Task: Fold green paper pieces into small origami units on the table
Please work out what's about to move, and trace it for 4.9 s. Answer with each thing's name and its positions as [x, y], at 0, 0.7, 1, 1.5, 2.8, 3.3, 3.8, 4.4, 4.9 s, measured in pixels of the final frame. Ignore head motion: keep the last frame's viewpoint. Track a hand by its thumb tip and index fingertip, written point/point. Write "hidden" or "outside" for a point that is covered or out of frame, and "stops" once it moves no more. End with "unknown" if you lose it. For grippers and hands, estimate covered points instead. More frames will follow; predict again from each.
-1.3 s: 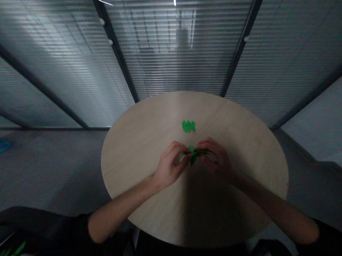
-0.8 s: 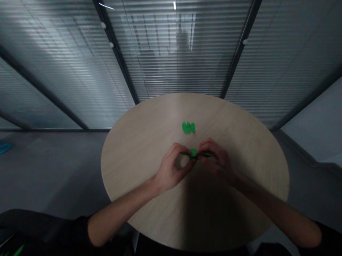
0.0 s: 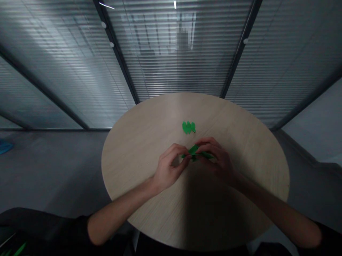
left hand: [189, 157]/[190, 157] [188, 157]/[189, 157] [192, 160]/[190, 154] [190, 157]/[188, 157] [186, 154]/[186, 154] [190, 159]/[190, 158] [191, 157]/[187, 151] [188, 154]/[188, 153] [187, 153]/[183, 152]
right hand: [197, 156]/[196, 155] [199, 155]/[200, 154] [199, 154]/[199, 154] [199, 155]/[197, 155] [198, 156]/[196, 152] [199, 152]/[202, 153] stops

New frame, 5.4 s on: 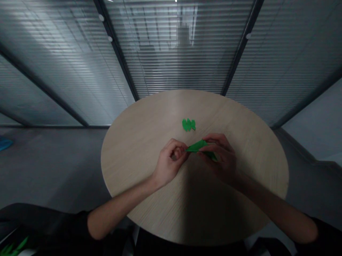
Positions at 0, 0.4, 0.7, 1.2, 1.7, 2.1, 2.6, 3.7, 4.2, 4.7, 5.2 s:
left hand: [188, 151]/[188, 152] [189, 153]/[190, 152] [192, 155]/[188, 154] [193, 157]/[190, 153] [193, 156]/[189, 157] [192, 157]/[188, 158] [195, 158]/[192, 153] [194, 156]/[193, 151] [193, 156]/[195, 150] [194, 158]/[195, 150] [194, 159]/[196, 152]

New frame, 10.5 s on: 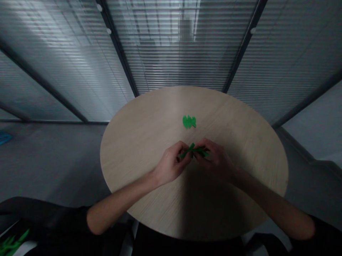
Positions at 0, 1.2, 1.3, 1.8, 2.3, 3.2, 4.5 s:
folded green paper: [193, 150] [191, 148] [190, 148] [187, 153] [183, 153] [181, 150] [180, 151]
left hand: [191, 153]/[189, 156] [191, 152]/[184, 157] [191, 153]/[185, 148] [193, 158]/[194, 152] [192, 156]/[192, 154] [190, 152]/[188, 151] [189, 150]/[186, 150]

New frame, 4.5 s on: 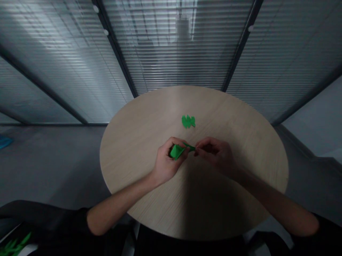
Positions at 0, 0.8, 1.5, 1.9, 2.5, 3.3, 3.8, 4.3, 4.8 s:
folded green paper: [180, 151] [179, 150] [179, 150] [181, 151] [182, 152] [183, 152] [185, 151] [188, 149] [189, 145]
left hand: [189, 150]/[185, 150] [188, 149]/[184, 149] [187, 149]/[184, 149] [189, 152]/[186, 150] [189, 155]/[187, 151] [190, 155]/[190, 150] [191, 159]/[191, 147] [192, 158]/[192, 144] [183, 147]/[183, 144]
right hand: [195, 150]/[197, 151] [194, 150]/[194, 152] [194, 151]/[193, 153] [193, 152]/[194, 155] [193, 153]/[194, 156] [193, 153]/[192, 155] [193, 152]/[191, 154] [194, 150]/[193, 153] [199, 144]/[193, 155]

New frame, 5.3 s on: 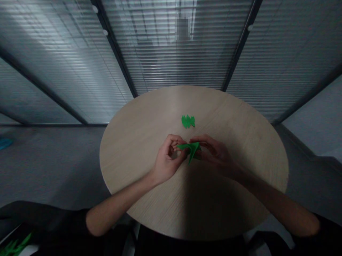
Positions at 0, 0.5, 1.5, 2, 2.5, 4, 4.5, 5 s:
folded green paper: [192, 149] [195, 149] [196, 147] [197, 150] [198, 151] [198, 153] [194, 147] [193, 147]
left hand: [189, 149]/[184, 146] [192, 162]/[194, 153] [188, 150]/[188, 146] [189, 150]/[189, 145] [189, 149]/[191, 149] [190, 151]/[189, 153] [186, 145]/[183, 144] [187, 151]/[191, 146]
right hand: [195, 153]/[191, 142] [196, 151]/[197, 150] [197, 150]/[197, 148] [196, 149]/[197, 149] [197, 150]/[196, 150] [199, 146]/[199, 152] [198, 144]/[196, 141] [198, 145]/[195, 138]

